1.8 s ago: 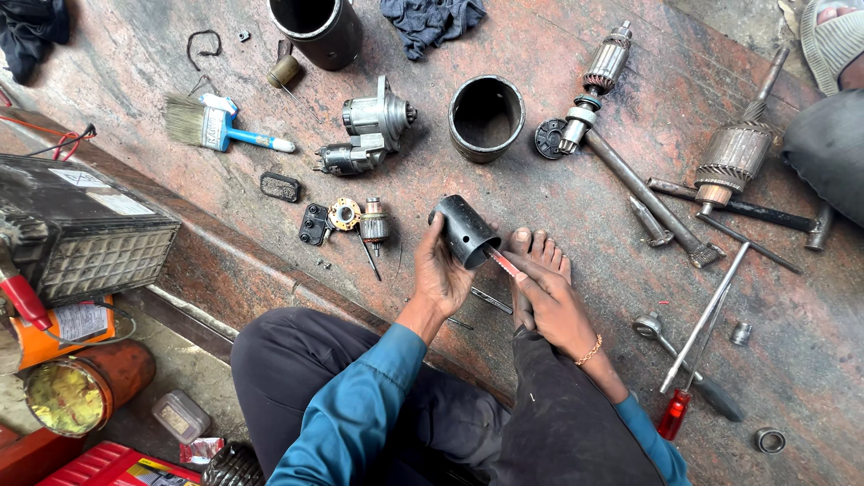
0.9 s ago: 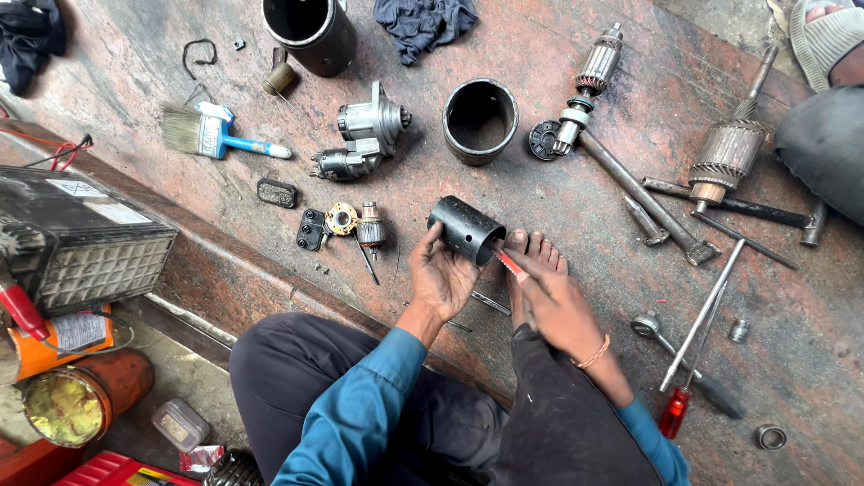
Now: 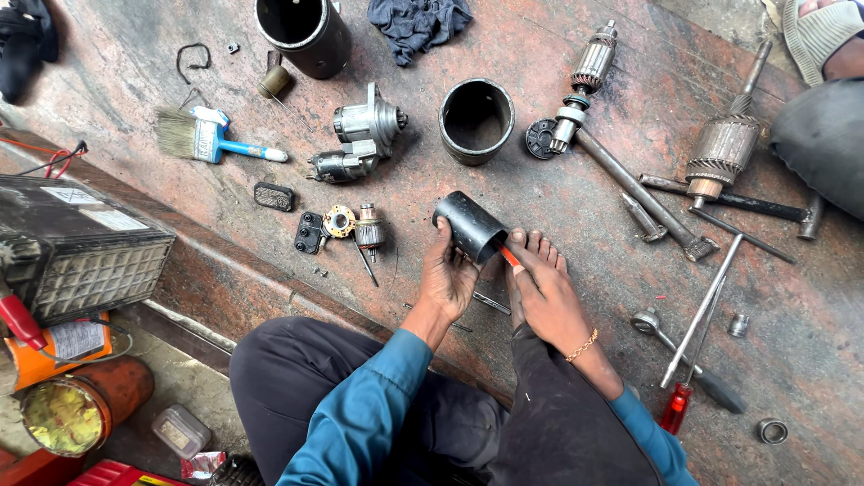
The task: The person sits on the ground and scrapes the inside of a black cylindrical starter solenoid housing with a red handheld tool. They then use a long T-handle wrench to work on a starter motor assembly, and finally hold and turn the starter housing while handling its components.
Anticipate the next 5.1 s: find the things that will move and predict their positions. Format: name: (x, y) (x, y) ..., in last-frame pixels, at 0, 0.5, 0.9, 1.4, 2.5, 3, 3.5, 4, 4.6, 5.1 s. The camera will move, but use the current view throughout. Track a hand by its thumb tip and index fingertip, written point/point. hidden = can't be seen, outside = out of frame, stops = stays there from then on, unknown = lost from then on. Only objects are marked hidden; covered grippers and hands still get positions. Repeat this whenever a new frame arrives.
left hand: (438, 220)/(463, 221) (439, 222)/(466, 227) (433, 222)/(464, 220) (428, 218)/(457, 219) (439, 214)/(465, 224) (437, 212)/(469, 229) (447, 217)/(468, 230) (441, 213)/(472, 229) (441, 219)/(471, 224) (432, 221)/(480, 217)
right hand: (522, 272)/(514, 244) (522, 274)/(513, 248) (521, 275)/(512, 248) (514, 276)/(503, 246) (523, 267)/(507, 247) (519, 276)/(504, 256) (524, 277)/(508, 256) (525, 274)/(507, 258) (520, 274)/(509, 253) (517, 280)/(502, 261)

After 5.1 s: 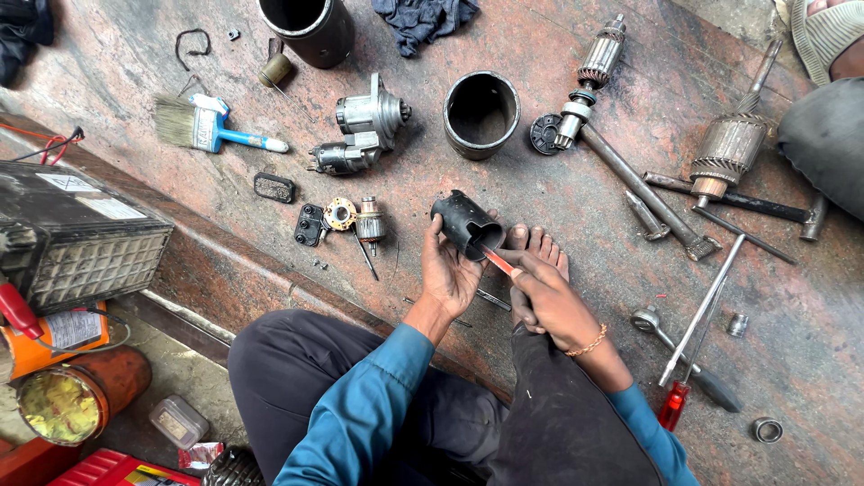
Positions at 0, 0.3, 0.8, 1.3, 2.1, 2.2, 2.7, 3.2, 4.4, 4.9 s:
red scraper blade: (499, 262) (500, 262) (497, 264) hidden hidden hidden (491, 266) (508, 241) hidden (494, 263)
right hand: (517, 276)/(502, 257) (519, 276)/(505, 250) (514, 280)/(496, 260) (508, 275)/(495, 256) (507, 288)/(492, 263) (509, 287)/(491, 263) (519, 284)/(496, 256) (536, 274)/(518, 242) (501, 279)/(503, 255) (505, 277)/(506, 262)

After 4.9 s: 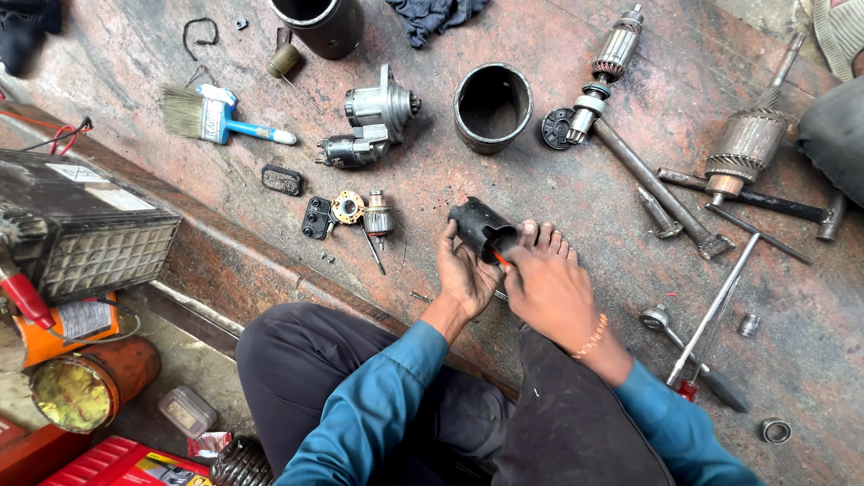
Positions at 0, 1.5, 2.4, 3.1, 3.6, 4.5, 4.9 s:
black cylindrical solenoid housing: (483, 231) (480, 224) (474, 265) (473, 271) (453, 264) (440, 269) (441, 271)
red scraper blade: (502, 259) (508, 259) (551, 265) (556, 267) (550, 266) (563, 254) (635, 215)
left hand: (449, 220)/(501, 218) (446, 217)/(496, 212) (450, 244)/(490, 263) (476, 304)/(476, 239) (471, 297)/(471, 241) (431, 296)/(447, 240) (443, 302)/(459, 244)
right hand: (513, 274)/(515, 258) (517, 270)/(515, 250) (562, 276)/(556, 260) (562, 275)/(560, 256) (543, 270)/(540, 251) (559, 259)/(559, 241) (603, 250)/(637, 229)

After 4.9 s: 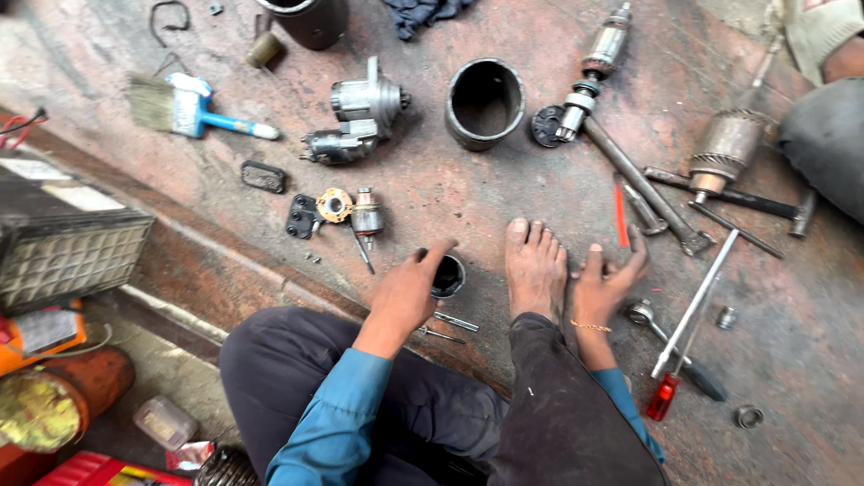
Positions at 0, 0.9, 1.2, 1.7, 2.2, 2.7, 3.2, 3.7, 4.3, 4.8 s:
black cylindrical solenoid housing: (444, 275) (342, 251) (322, 250) stops
silver starter motor assembly: (358, 116) (358, 116) (358, 116) (358, 116) (358, 116) (358, 116) (362, 109) (368, 112) (419, 241) (439, 258)
left hand: (434, 301)/(450, 243) (354, 274)/(322, 217) (336, 252)/(309, 207) (399, 246)/(383, 222) (398, 233)/(371, 224) (311, 137)/(328, 149) (336, 116)/(339, 127) (356, 124)/(316, 113) (422, 259)/(376, 224) (443, 242)/(409, 236)
right hand: (592, 248)/(625, 227) (553, 250)/(549, 241) stops

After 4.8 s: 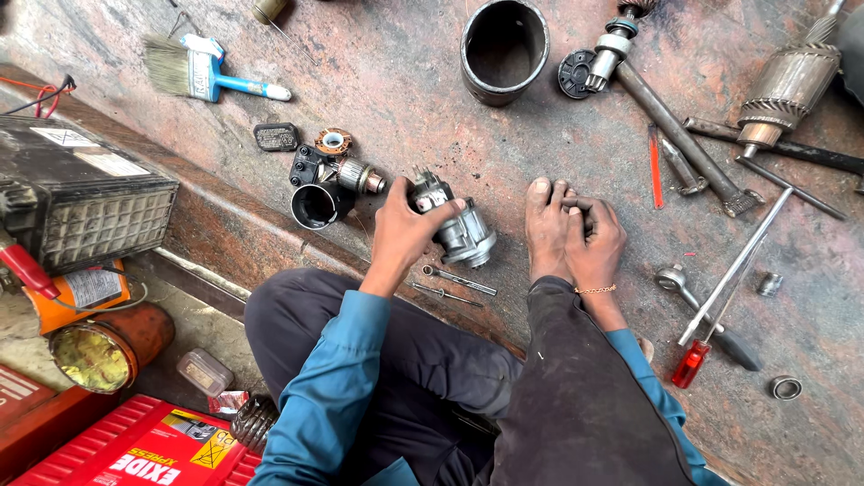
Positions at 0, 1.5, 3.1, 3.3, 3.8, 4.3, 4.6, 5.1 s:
silver starter motor assembly: (452, 220) (460, 210) (481, 204) (487, 207) (486, 192) stops
long T-handle wrench: (736, 266) (740, 259) (741, 241) (731, 243) (698, 211) (614, 210) (595, 215) (602, 211)
left hand: (458, 204)/(425, 198) (456, 161)/(425, 123) (435, 145)/(456, 171) (438, 146)/(462, 172) (446, 143)/(459, 159) stops
right hand: (575, 211)/(572, 202) (715, 214)/(735, 200) (848, 281)/(819, 261) (840, 268)/(806, 252) (858, 264)/(829, 239) (733, 213)/(738, 187) (699, 214)/(715, 195) (716, 214)/(729, 198)

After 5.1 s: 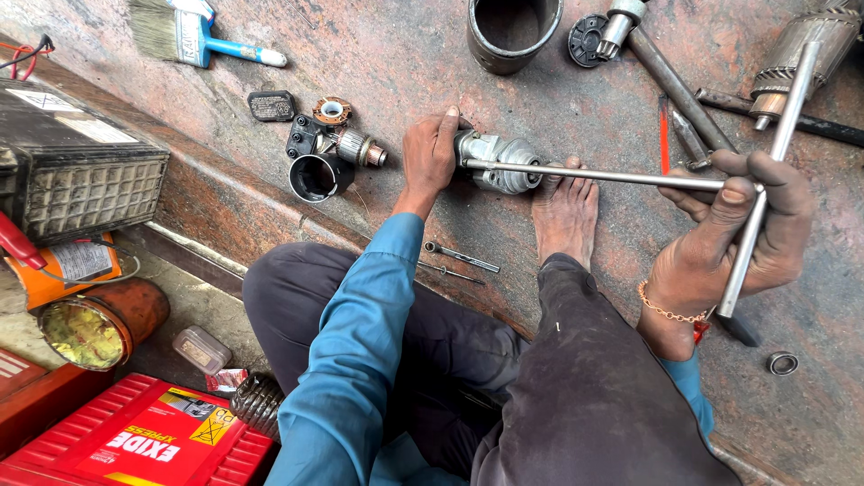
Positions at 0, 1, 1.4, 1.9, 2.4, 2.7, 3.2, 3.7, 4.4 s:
long T-handle wrench: (618, 177) (614, 171) (617, 159) (620, 147) (619, 142) (620, 114) (613, 154) (619, 145) (619, 134)
right hand: (735, 179)/(748, 163) (768, 194)/(779, 124) (730, 157)/(715, 130) (736, 137)/(721, 126) (718, 136)/(729, 129) (732, 117)/(740, 61) (765, 142)/(726, 124) (754, 148)/(788, 104) (759, 100)/(736, 90)

